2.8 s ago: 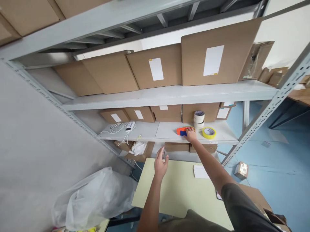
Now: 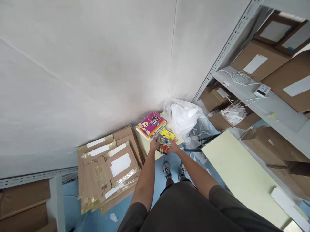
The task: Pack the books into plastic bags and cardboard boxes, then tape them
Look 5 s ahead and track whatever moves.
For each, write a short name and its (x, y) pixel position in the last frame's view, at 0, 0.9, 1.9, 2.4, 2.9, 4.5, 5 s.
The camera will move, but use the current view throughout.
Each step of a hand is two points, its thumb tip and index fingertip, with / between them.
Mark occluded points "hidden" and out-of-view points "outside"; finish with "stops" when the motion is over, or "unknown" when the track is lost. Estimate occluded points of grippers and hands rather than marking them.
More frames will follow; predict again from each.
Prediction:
yellow cartoon-cover book: (165, 141) (209, 143) (294, 172) (291, 162) outside (234, 162) (223, 140)
left hand: (161, 141)/(160, 140) (201, 149)/(197, 141) (285, 168)/(280, 158) (301, 165)/(296, 159) outside (238, 166)/(235, 161) (225, 143)/(222, 139)
right hand: (168, 147)/(167, 139) (220, 152)/(216, 145) outside (306, 178)/(309, 173) outside unknown

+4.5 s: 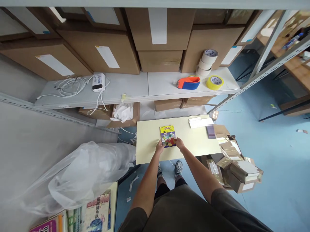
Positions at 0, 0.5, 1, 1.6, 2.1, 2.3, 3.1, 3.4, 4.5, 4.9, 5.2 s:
orange and blue tape dispenser: (189, 83) (189, 83) (189, 83) (189, 83) (185, 84) (184, 92) (188, 139) (202, 143) (204, 149) stops
yellow cartoon-cover book: (168, 136) (150, 131) (142, 130) (145, 134) stops
left hand: (167, 144)/(164, 139) (146, 139)/(144, 136) (146, 133)/(144, 126) (168, 112)/(167, 106) (164, 113)/(162, 109) (160, 118)/(160, 112) (161, 144)/(162, 139) (174, 151)/(174, 146) (102, 200)/(98, 194) (72, 204)/(70, 199) (80, 195)/(79, 190)

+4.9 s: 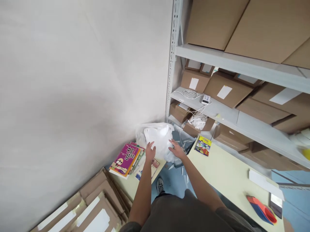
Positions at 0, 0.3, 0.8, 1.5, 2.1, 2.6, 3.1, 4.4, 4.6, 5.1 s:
white foam wrapping sheet: hidden hidden (153, 137) (158, 134) (159, 140) (158, 137) (155, 137) (242, 156) (259, 167) (260, 158)
left hand: (155, 146)/(154, 142) (154, 145)/(153, 142) (146, 138)/(146, 134) (151, 135)/(149, 130) (148, 144)/(147, 139) (152, 140)/(153, 136) (146, 138)/(144, 132) (203, 137)/(205, 130) (211, 138)/(214, 136) (222, 149)/(221, 140)
right hand: (169, 148)/(168, 141) (160, 146)/(158, 140) (156, 126)/(154, 125) (166, 131)/(163, 127) (174, 137)/(175, 135) (161, 141)/(161, 137) (161, 128)/(155, 127) (280, 170)/(280, 169) (309, 196)/(307, 191) (294, 194)/(293, 186)

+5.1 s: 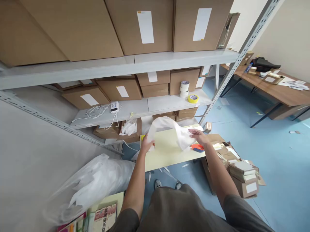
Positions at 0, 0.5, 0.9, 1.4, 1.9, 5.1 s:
white foam wrapping sheet: (170, 128) (145, 141) (143, 147) (150, 149) (158, 143) (168, 152)
left hand: (151, 142)/(148, 134) (149, 139)/(151, 140) (139, 141)/(141, 142) (146, 135)/(146, 131) (149, 128)/(150, 128) (151, 161)/(148, 158)
right hand: (190, 137)/(189, 132) (159, 142)/(162, 140) (159, 138)/(161, 134) (165, 138)/(166, 134) (174, 133)/(175, 133) unknown

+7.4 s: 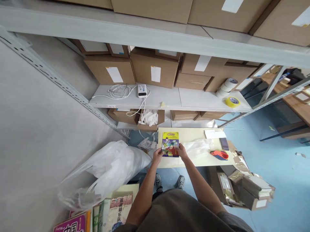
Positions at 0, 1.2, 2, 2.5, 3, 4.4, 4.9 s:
yellow cartoon-cover book: (170, 144) (171, 151) (180, 151) (177, 151) (179, 148) hidden (180, 143)
white foam wrapping sheet: (193, 148) (192, 149) (194, 148) (190, 148) (189, 144) hidden (180, 143)
left hand: (165, 151)/(164, 148) (168, 154)/(166, 151) (182, 162)/(181, 153) (172, 154)/(171, 152) (180, 148)/(177, 145) unknown
right hand: (174, 146)/(175, 144) (170, 151)/(168, 154) (189, 149)/(189, 147) (183, 150)/(181, 150) (185, 146)/(179, 146) (199, 146)/(194, 145) (188, 144)/(184, 144)

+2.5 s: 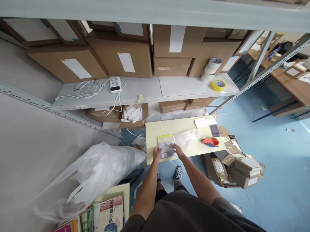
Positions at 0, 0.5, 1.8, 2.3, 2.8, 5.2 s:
yellow cartoon-cover book: (166, 146) (167, 142) hidden (168, 137) (152, 133) (154, 211)
white foam wrapping sheet: (178, 140) (176, 137) hidden (168, 137) (152, 133) (154, 211)
left hand: (161, 149)/(161, 147) (168, 142)/(165, 140) unknown
right hand: (172, 144)/(171, 144) (173, 140)/(168, 140) (188, 137)/(184, 137) (176, 137)/(173, 137) (160, 131)/(159, 130) outside

